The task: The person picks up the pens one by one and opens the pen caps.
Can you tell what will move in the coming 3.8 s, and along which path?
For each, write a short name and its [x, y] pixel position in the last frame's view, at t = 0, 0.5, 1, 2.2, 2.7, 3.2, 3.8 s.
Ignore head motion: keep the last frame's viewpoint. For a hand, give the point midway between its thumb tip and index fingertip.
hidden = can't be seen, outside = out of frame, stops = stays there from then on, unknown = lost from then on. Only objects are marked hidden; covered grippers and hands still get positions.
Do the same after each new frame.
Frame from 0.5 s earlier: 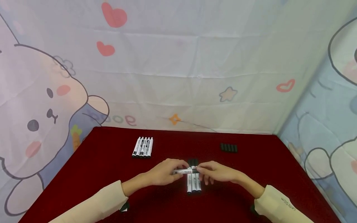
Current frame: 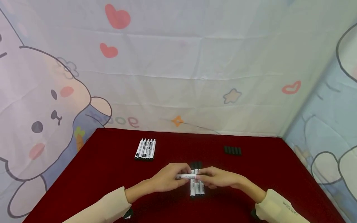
white marker pen: [186, 177] [188, 180] [166, 170] [163, 170] [158, 162] [145, 150] hidden
black pen cap: [199, 177] [211, 173] [224, 169] [212, 180] [213, 181] [214, 182] hidden
left hand: [188, 174] [190, 177] [172, 167] [168, 164] [162, 156] [148, 144] unknown
right hand: [194, 175] [194, 179] [215, 171] [205, 178] [206, 178] [208, 179] unknown

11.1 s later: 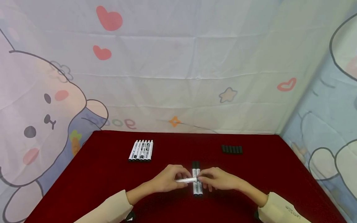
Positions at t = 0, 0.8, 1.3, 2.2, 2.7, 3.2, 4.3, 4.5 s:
white marker pen: [186, 181] [190, 179] [183, 176] [170, 170] [160, 164] [148, 153] [126, 146] [127, 148]
black pen cap: [200, 179] hidden hidden [217, 175] [215, 179] stops

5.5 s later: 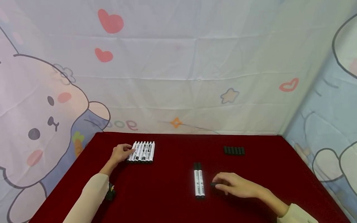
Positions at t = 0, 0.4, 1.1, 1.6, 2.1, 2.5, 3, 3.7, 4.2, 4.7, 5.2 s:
black pen cap: [215, 185] [216, 184] [229, 163] [243, 153] [248, 149] stops
white marker pen: [197, 184] [197, 184] [197, 184] [197, 184] [197, 184] [197, 184] [197, 184] [196, 184] [188, 183] [176, 183] [173, 171]
black pen cap: [196, 166] [196, 166] [196, 166] [196, 166] [196, 166] [196, 166] [196, 166] [195, 166] [193, 166] [187, 169] [189, 161]
left hand: [135, 146] [134, 144] [146, 148] [160, 156] [173, 165] [185, 170] [191, 174] [192, 176] [186, 176] [178, 176] [177, 166]
right hand: [211, 181] [212, 180] [225, 161] [236, 149] [242, 146] [242, 147] [241, 148] [242, 147] [240, 148] [228, 155] [220, 160]

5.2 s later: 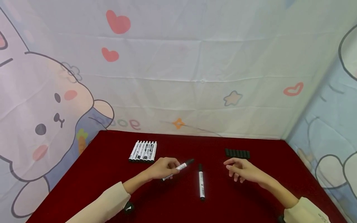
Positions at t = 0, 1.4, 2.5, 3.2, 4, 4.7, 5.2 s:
white marker pen: [174, 172] [189, 180] [174, 174] [170, 174] [155, 160] [145, 151] [137, 148]
black pen cap: [190, 162] hidden hidden [221, 179] stops
left hand: [178, 167] [192, 177] [176, 171] [174, 170] [159, 155] [149, 146] [142, 143]
right hand: [221, 162] [196, 180] unknown

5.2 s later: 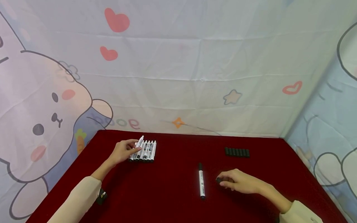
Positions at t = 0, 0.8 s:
white marker pen: [137, 148] [129, 147]
left hand: [141, 143] [132, 141]

